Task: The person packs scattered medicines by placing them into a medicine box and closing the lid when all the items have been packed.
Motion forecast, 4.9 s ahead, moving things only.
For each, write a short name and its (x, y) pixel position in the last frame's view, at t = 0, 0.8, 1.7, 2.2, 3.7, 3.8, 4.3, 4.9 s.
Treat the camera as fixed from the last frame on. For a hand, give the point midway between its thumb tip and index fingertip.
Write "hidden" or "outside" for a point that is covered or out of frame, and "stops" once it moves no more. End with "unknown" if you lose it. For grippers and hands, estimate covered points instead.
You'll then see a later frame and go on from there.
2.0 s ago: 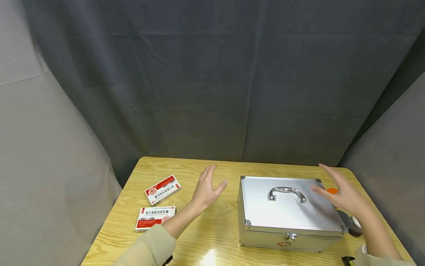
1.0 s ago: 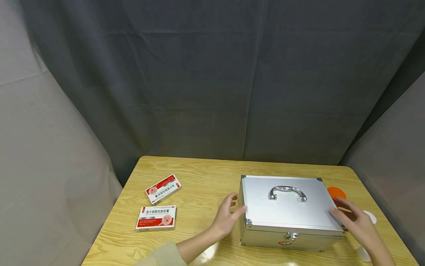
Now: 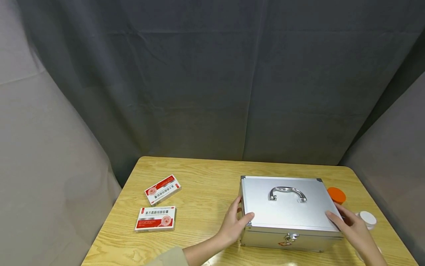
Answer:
silver metal medicine case with hinged lid: (290, 212) (283, 210) (269, 204) (259, 201) (244, 190) stops
left hand: (252, 201) (247, 198) (234, 193) (226, 189) (214, 180) stops
right hand: (334, 205) (326, 202) (310, 198) (299, 195) (283, 183) stops

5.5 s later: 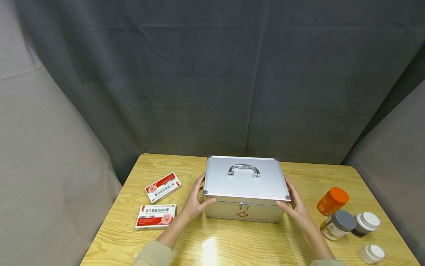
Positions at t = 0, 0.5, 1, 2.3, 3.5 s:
left hand: (215, 184) (215, 185) (216, 183) (219, 160) (217, 144)
right hand: (286, 188) (285, 189) (286, 188) (286, 163) (283, 157)

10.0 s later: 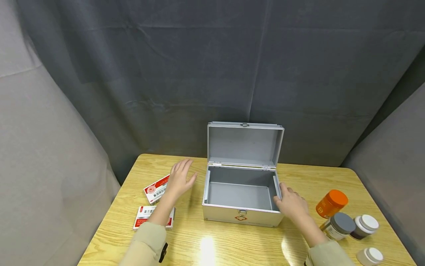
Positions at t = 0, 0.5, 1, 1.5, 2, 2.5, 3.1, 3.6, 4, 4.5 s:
red and white medicine carton: (154, 217) (154, 217) (154, 217) (154, 217) (155, 217) (155, 217) (154, 217) (157, 209) (164, 196) (181, 182)
left hand: (201, 166) (192, 181) (186, 196) (181, 208) (179, 213) (178, 214) (177, 213) (180, 205) (188, 194) (203, 181)

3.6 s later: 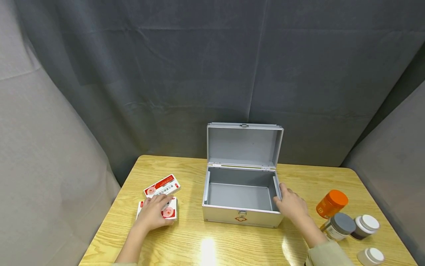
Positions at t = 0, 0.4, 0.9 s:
red and white medicine carton: (157, 210) (164, 197) (180, 183)
left hand: (180, 206) (188, 195) (203, 182)

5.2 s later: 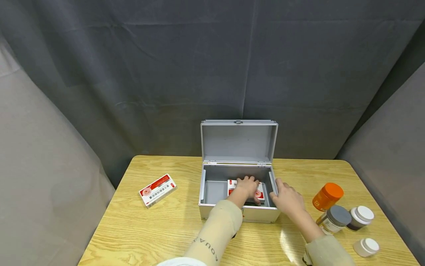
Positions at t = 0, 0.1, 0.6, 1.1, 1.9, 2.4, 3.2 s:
left hand: (264, 192) (263, 192) (261, 191) (262, 191) (262, 191) (261, 186) (239, 178)

